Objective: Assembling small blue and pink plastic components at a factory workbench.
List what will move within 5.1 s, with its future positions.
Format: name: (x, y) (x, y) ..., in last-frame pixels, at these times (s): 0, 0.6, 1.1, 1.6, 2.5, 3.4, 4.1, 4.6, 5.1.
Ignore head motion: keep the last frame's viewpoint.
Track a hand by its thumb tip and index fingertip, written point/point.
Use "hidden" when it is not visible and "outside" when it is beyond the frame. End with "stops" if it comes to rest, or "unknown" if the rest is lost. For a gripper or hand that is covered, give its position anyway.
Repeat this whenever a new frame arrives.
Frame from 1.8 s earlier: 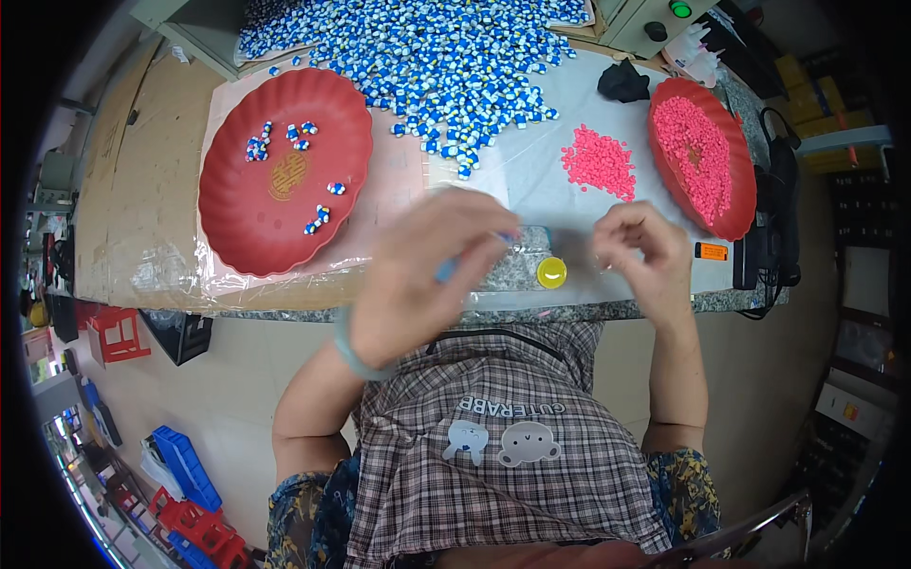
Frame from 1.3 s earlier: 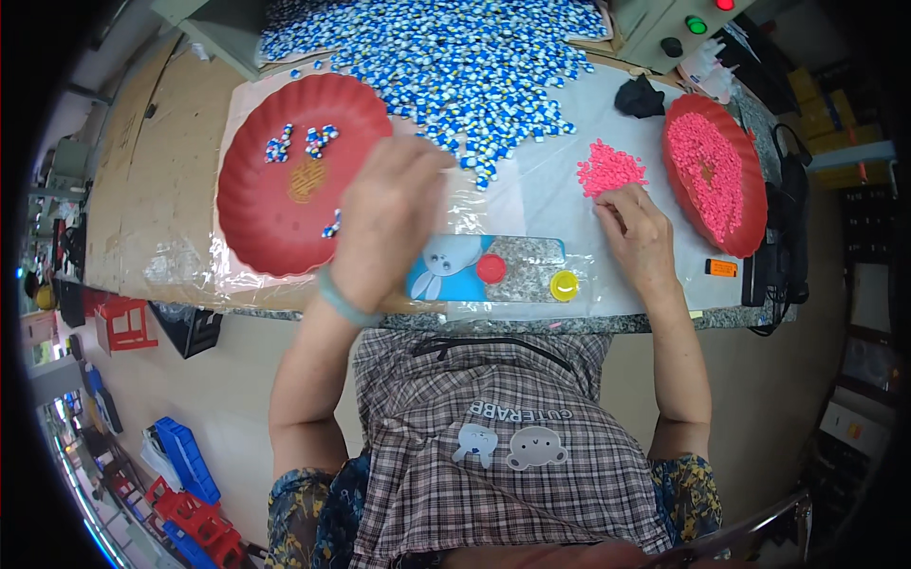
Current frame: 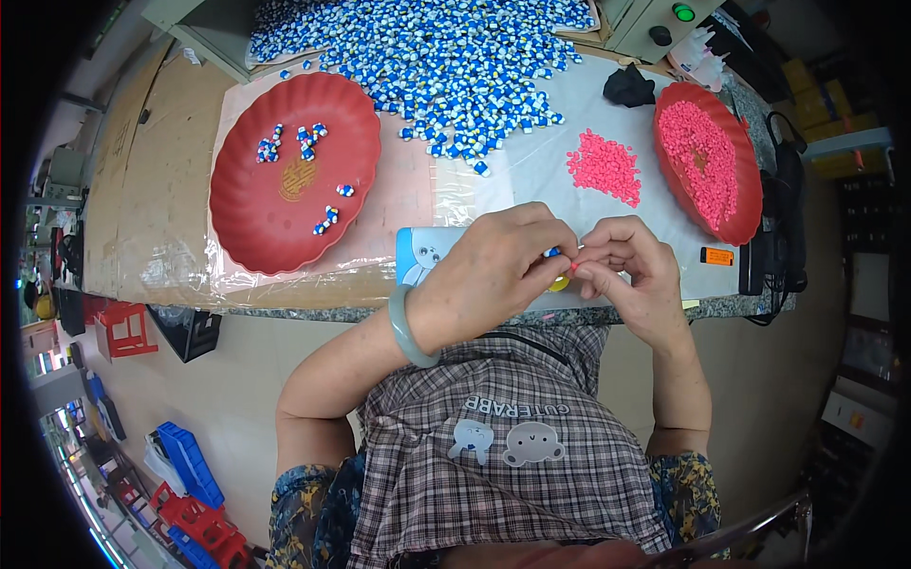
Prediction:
blue and white plastic piece: (552, 253) (544, 261) (533, 253) (521, 244) (555, 265) (512, 254) hidden hidden hidden
blue and white plastic piece: (481, 169) (481, 169) (481, 169) (481, 169) (481, 169) (481, 169) (481, 169) (513, 190) (546, 214)
left hand: (564, 261)/(573, 247) (562, 272)/(562, 267) (553, 269)/(562, 254) (512, 253)/(527, 229) (545, 276)/(553, 252) (490, 252)/(498, 236) (457, 171)/(470, 159) (473, 175)/(486, 167) (544, 229)/(560, 219)
right hand: (582, 265)/(590, 238) (578, 272)/(584, 262) (590, 271)/(595, 264) (583, 279)/(583, 274) (577, 268)/(582, 262) (583, 256)/(595, 244) (585, 191)/(586, 183) (595, 203)/(591, 199) (601, 226)/(591, 216)

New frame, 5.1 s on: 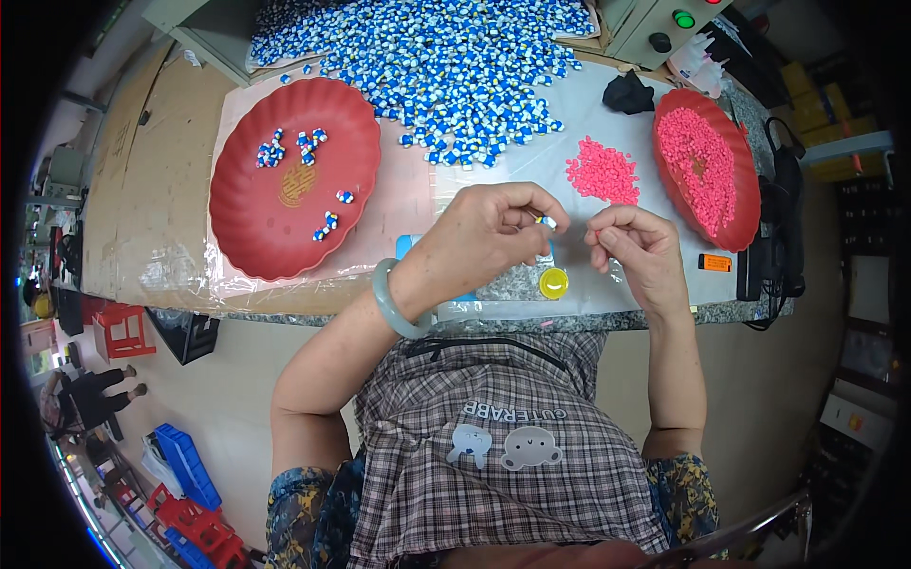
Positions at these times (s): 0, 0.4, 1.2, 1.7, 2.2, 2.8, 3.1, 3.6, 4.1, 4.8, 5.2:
blue and white plastic piece: (547, 223) (549, 221) (554, 231) (542, 230) (528, 229) (529, 238) (555, 261) (558, 265) (550, 270) hidden hidden
tiny pink plastic piece: hidden hidden (583, 242) (579, 262) (575, 280) (577, 277) (578, 276) (567, 266) (556, 269) hidden hidden
left hand: (544, 236)/(560, 226) (556, 236)/(563, 225) (571, 245)/(572, 240) (572, 258)/(574, 257) (532, 241)/(560, 228) (521, 246)/(537, 222) (547, 274)/(553, 246) (549, 275)/(559, 253) (532, 270)/(548, 255) (420, 174)/(438, 155) (481, 172)/(497, 162)
right hand: (600, 233)/(590, 223) (596, 230)/(588, 225) (586, 246)/(590, 236) (588, 254)/(590, 248) (590, 279)/(588, 272) (584, 287)/(582, 280) (585, 278)/(588, 270) (577, 268)/(579, 261) (563, 269)/(569, 263) (621, 201)/(616, 183) (604, 222)/(600, 211)

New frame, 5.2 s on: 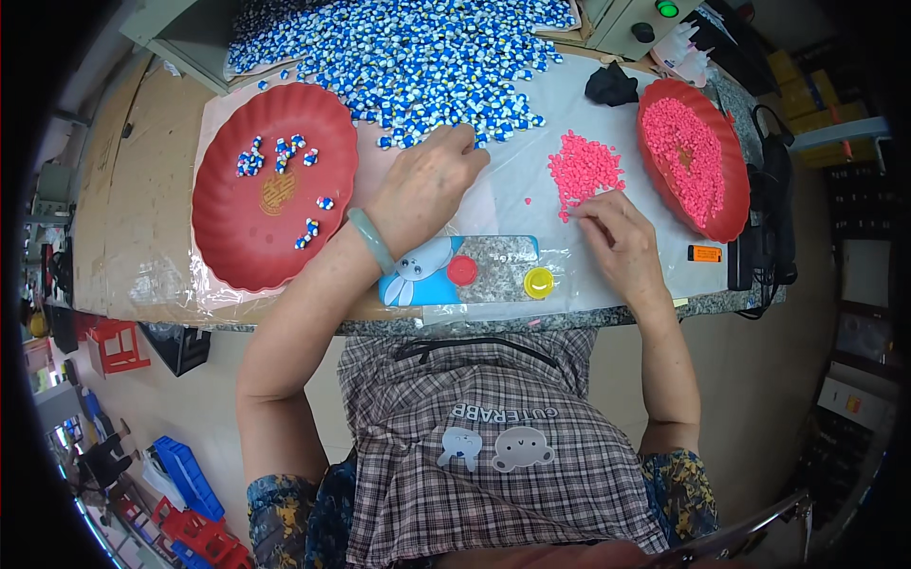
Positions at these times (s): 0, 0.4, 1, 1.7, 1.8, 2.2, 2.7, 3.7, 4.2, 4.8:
blue and white plastic piece: hidden hidden (483, 179) (483, 189) (491, 192) (488, 194) (490, 199) stops
left hand: (462, 172)/(478, 161) (465, 166)/(479, 157) (483, 188)/(494, 174) (491, 199)/(502, 184) (496, 203)/(507, 189) (494, 208)/(502, 194) (497, 215)/(508, 195) (496, 218)/(505, 198) stops
right hand: (589, 218)/(585, 207) (573, 220)/(573, 215) (574, 223)/(575, 218) (578, 226)/(580, 219) (583, 223)/(582, 215) (614, 195)/(610, 187) (603, 203)/(603, 196) (620, 216)/(617, 206) stops

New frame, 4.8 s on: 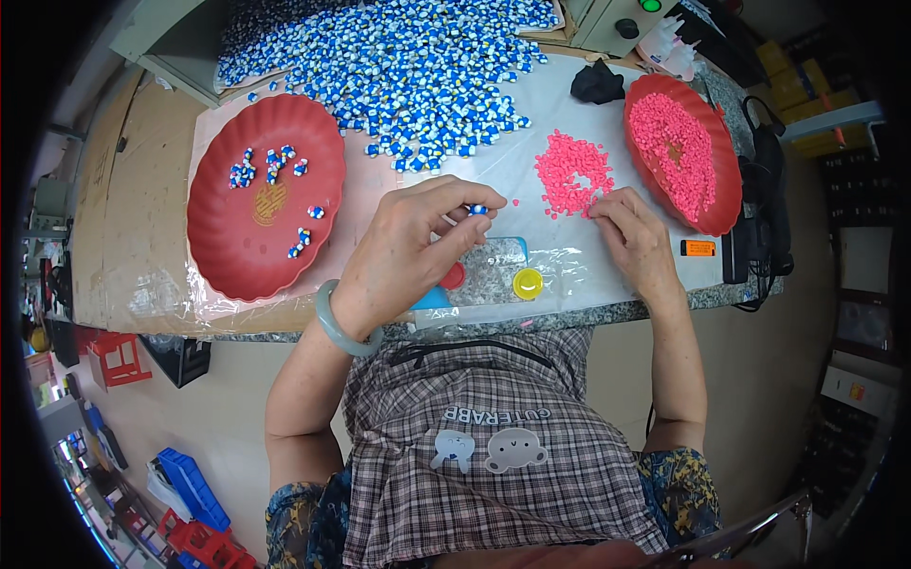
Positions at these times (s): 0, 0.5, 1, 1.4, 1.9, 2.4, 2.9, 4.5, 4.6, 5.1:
blue and white plastic piece: (477, 209) (478, 211) (482, 213) (482, 214) (525, 231) (527, 247) (517, 246) (510, 241) (512, 241) (533, 258)
left hand: (482, 226)/(493, 207) (485, 225)/(497, 207) (489, 224)/(503, 207) (490, 226)/(501, 209) (535, 246)/(546, 226) (544, 257)/(542, 244) (538, 261)/(538, 257) (499, 243)/(513, 225) (501, 243)/(513, 224) (526, 274)/(532, 247)
right hand: (604, 219)/(601, 210) (599, 218)/(597, 211) (606, 220)/(599, 212) (600, 228)/(596, 220) (578, 243)/(589, 227) (557, 254)/(567, 238) (553, 256)/(559, 247) (559, 284)/(559, 278) (560, 283)/(560, 278) (559, 265)/(560, 257)

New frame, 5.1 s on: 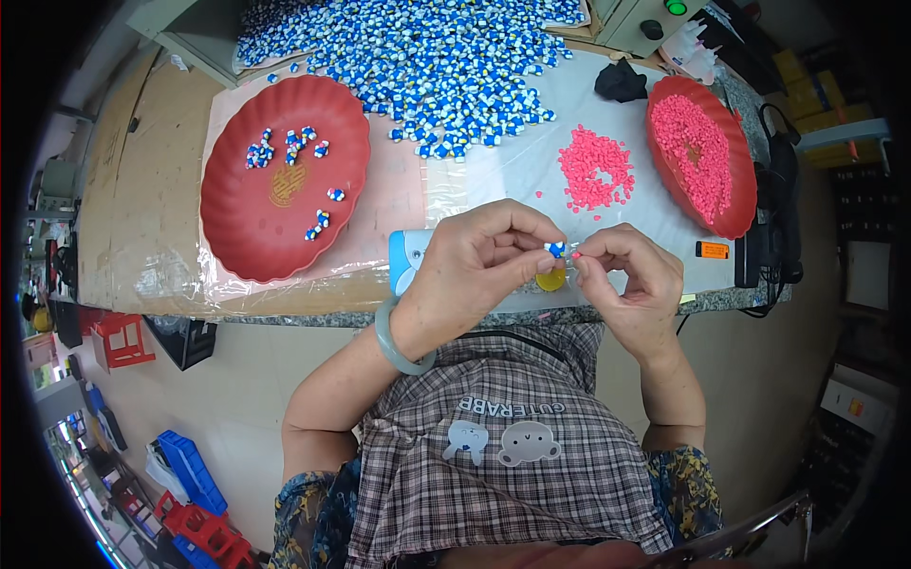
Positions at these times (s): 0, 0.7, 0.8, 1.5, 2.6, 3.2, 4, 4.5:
blue and white plastic piece: hidden hidden hidden hidden hidden (506, 232) (516, 254) (525, 256)
left hand: (549, 264)/(555, 237) (545, 263)/(553, 248) (545, 264)/(553, 249) (326, 166)/(326, 144) (487, 149)/(494, 141) (504, 236)/(514, 223) (514, 262)/(527, 244) (515, 267)/(534, 244)
right hand: (581, 257)/(583, 249) (570, 256)/(578, 248) (570, 258)/(579, 247) (595, 215)/(594, 205) (583, 244)/(584, 242) (574, 272)/(574, 273) stops

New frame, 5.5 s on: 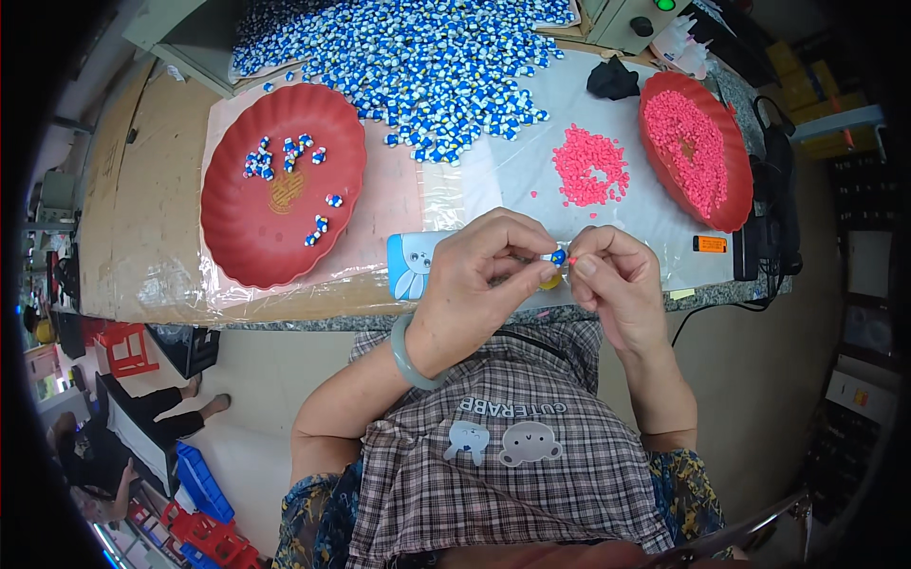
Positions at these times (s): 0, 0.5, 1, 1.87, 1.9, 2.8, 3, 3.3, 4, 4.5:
blue and white plastic piece: (557, 257) (547, 259) (552, 254) (557, 254) (557, 255) (560, 256) (551, 253) (529, 252) (372, 210) (284, 192)
tiny pink plastic piece: (572, 262) (596, 254) (587, 256) (563, 259) (563, 259) (560, 261) (548, 257) hidden hidden hidden
left hand: (548, 269)/(549, 248) (538, 267)/(548, 243) (545, 269)/(557, 238) (544, 268)/(548, 246) (544, 268)/(547, 246) (544, 264)/(553, 244) (539, 260)/(551, 237) (513, 256)/(524, 239) (354, 183)/(364, 156) (441, 161)/(447, 154)
right hand: (579, 257)/(572, 260) (603, 250)/(590, 254) (593, 252)/(585, 258) (567, 258)/(567, 254) (567, 258)/(567, 254) (572, 260)/(582, 248) (608, 244)/(606, 235) (644, 221)/(639, 216) (606, 217)/(610, 215) (603, 206)/(606, 205)

